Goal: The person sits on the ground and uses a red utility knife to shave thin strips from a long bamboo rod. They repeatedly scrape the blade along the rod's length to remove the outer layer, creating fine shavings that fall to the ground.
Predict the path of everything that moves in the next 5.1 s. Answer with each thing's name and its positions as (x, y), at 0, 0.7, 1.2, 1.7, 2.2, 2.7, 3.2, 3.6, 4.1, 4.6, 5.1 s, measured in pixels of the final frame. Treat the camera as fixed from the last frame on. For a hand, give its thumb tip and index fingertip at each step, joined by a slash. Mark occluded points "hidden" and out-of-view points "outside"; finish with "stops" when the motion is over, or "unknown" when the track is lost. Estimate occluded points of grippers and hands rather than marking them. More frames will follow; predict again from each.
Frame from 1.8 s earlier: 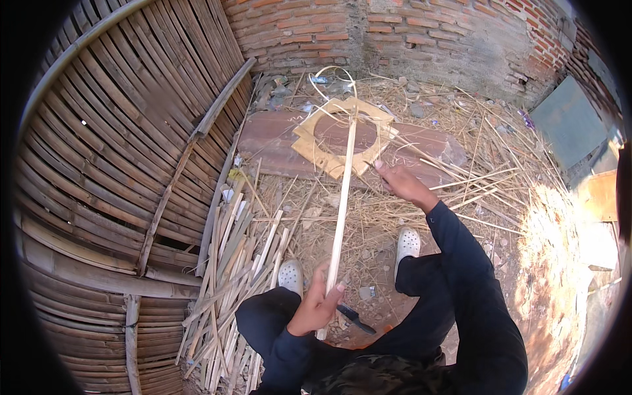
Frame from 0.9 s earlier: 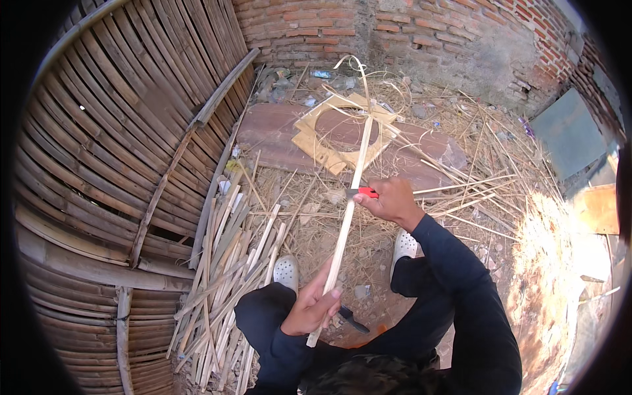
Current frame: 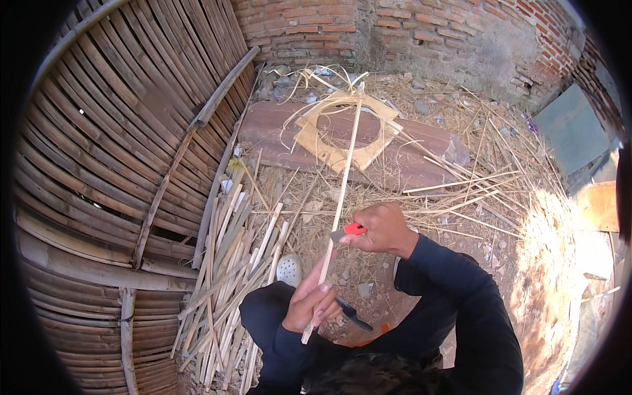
long bamboo strip: (339, 212) (346, 214) (340, 219) (348, 229) (366, 237) (338, 214) (339, 216) (338, 215) (340, 218) (341, 219) (358, 239)
red utility knife: (353, 230) (352, 230) (356, 210) (376, 178) (418, 143) (349, 247) (354, 220) (355, 213) (344, 243) (353, 217) (398, 149)
left hand: (329, 283)/(334, 252) (334, 286)/(338, 255) (332, 290)/(336, 260) (334, 299)/(339, 268) (342, 308)/(345, 275) (339, 283)/(329, 249) (335, 285)/(333, 252) (333, 287)/(331, 253) (328, 291)/(331, 257) (331, 294)/(335, 260) (346, 302)/(351, 270)
right hand: (339, 247)/(361, 230) (344, 230)/(365, 218) (342, 220)/(367, 213) (360, 190)/(381, 190) (404, 138)/(417, 155) (340, 253)/(360, 237) (339, 240)/(364, 225) (338, 232)/(364, 219) (333, 247)/(357, 231) (340, 231)/(365, 219) (386, 147)/(403, 153)

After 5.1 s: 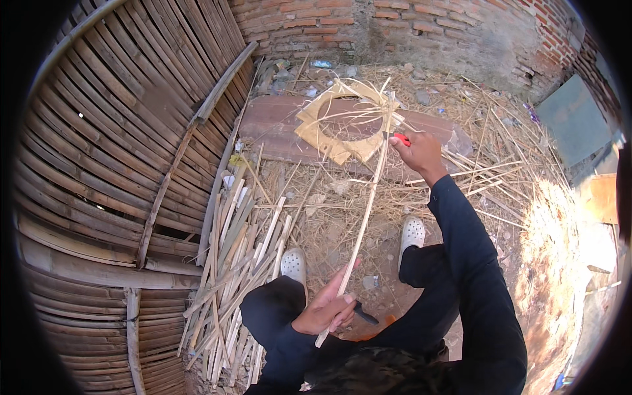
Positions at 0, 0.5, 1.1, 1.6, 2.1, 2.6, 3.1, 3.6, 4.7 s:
long bamboo strip: (362, 231) (357, 217) (348, 216) (330, 215) (338, 216) (368, 231) (330, 207) (343, 212) (334, 213)
red utility knife: (401, 139) (399, 158) (364, 193) (349, 200) (353, 196) (412, 130) (362, 224) (363, 204) (351, 225)
left hand: (351, 296)/(355, 262) (352, 283)/(345, 250) (350, 286)/(337, 250) (335, 288)/(327, 252) (340, 293)/(331, 256) (354, 304)/(349, 268) (342, 284)/(324, 250) (346, 290)/(333, 254) (341, 287)/(327, 251)
right hand: (389, 138)/(405, 144) (396, 140)/(395, 170) (347, 212)/(369, 205) (338, 208)/(361, 200) (341, 199)/(365, 189) (398, 127)/(414, 148) (349, 245)/(371, 226) (349, 222)/(372, 208) (339, 235)/(364, 218)

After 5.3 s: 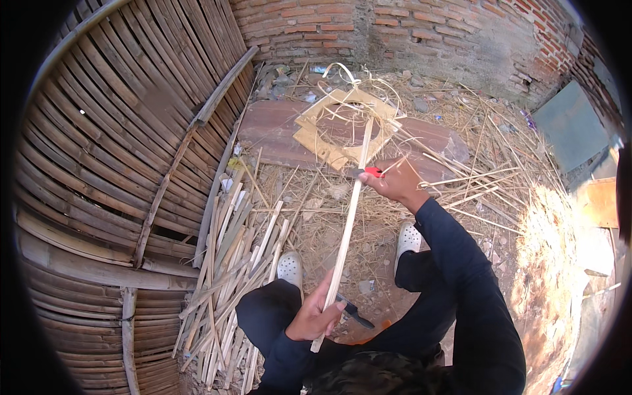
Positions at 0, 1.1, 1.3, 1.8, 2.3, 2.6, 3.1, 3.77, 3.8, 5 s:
long bamboo strip: (348, 231) (353, 234) (355, 227) (351, 220) (352, 222) (354, 221) (355, 221) (339, 221) (339, 221) (328, 219)
red utility knife: (372, 172) (395, 149) (381, 177) (356, 256) (353, 262) (353, 263) (352, 265) (351, 228) (351, 233) (347, 234)
left hand: (341, 303)/(333, 267) (342, 294)/(349, 264) (341, 290)/(349, 259) (329, 284)/(344, 272) (322, 289)/(342, 278) (319, 291)/(344, 277) (320, 292)/(343, 279) (339, 291)/(330, 258) (339, 291)/(330, 257) (332, 291)/(324, 256)
right hand: (353, 190)/(372, 187) (388, 143)/(405, 169) (376, 179)/(395, 194) (347, 274)/(368, 254) (344, 280)/(364, 260) (344, 282)/(366, 261) (345, 284)/(367, 261) (338, 245)/(362, 229) (338, 254)/(359, 237) (334, 254)/(358, 238)

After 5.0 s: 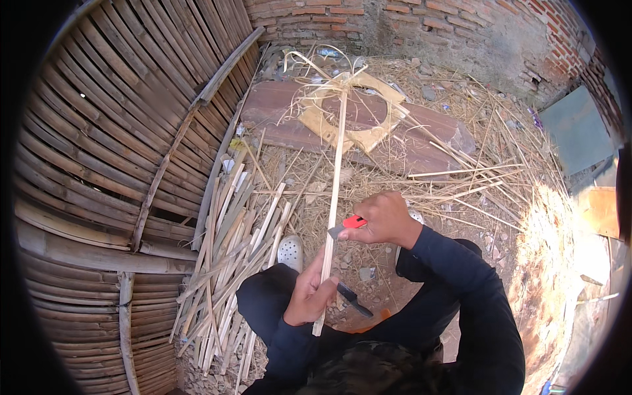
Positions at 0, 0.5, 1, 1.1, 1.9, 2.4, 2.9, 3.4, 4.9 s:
long bamboo strip: (334, 205) (341, 210) (345, 213) (342, 207) (340, 215) (338, 213) (337, 216) (364, 235) (360, 193)
red utility knife: (353, 222) (351, 242) (354, 232) (359, 209) (350, 236) (347, 241) (356, 201) (404, 137) (380, 158)
left hand: (335, 281)/(328, 244) (338, 283)/(327, 246) (343, 286)/(336, 251) (342, 285)/(333, 250) (338, 286)/(329, 249) (337, 285)/(329, 248) (341, 285)/(334, 246) (351, 308)/(348, 274) (360, 250)/(348, 215)
right hand: (339, 242)/(364, 226) (341, 249)/(366, 234) (343, 238)/(371, 225) (344, 233)/(370, 220) (338, 240)/(362, 225) (337, 243)/(359, 225) (345, 210)/(369, 195) (389, 139)/(406, 146) (361, 177)/(382, 174)

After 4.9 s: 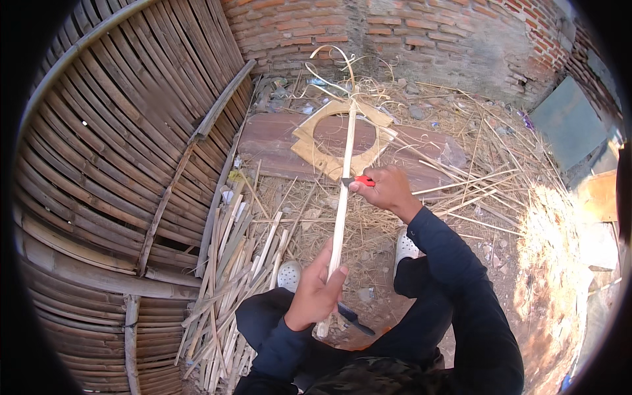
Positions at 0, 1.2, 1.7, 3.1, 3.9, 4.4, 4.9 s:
long bamboo strip: (342, 215) (346, 225) (373, 235) (362, 237) (329, 215) (313, 210) (315, 213)
red utility knife: (362, 181) (374, 164) (432, 148) (396, 152) (348, 220) (336, 232) (336, 243)
left hand: (344, 267)/(333, 235) (345, 292)/(336, 257) (352, 317)/(352, 282) (352, 305)/(345, 271) (321, 281)/(327, 258) (317, 275)/(321, 253) (317, 280)/(321, 257)
right hand: (344, 200)/(366, 195) (362, 166)/(379, 167) (427, 149)/(433, 164) (401, 126)/(402, 158) (333, 241)/(356, 227) (326, 248)/(351, 225) (325, 247)/(352, 236)

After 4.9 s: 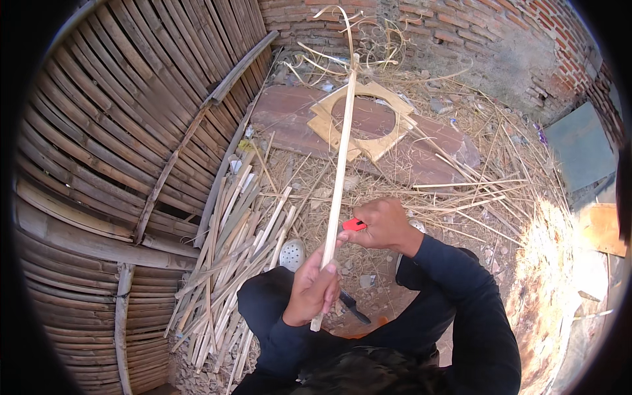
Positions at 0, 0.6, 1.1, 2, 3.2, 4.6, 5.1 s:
long bamboo strip: (338, 192) (347, 202) (349, 201) (348, 207) (349, 201) (353, 213) (346, 205)
red utility knife: (354, 225) (353, 232) (366, 198) (367, 188) (365, 209) (372, 175) (348, 236)
left hand: (333, 263)/(338, 239) (330, 262)/(344, 243) (331, 265)/(346, 245) (334, 272)/(345, 250) (344, 268)/(339, 242) (342, 281)/(336, 254) (334, 276)/(330, 249)
right hand: (342, 229)/(369, 220) (341, 232)/(368, 221) (348, 216)/(374, 208) (349, 206)/(374, 204) (353, 218)/(379, 211) (352, 199)/(374, 196) (338, 238)/(361, 226)

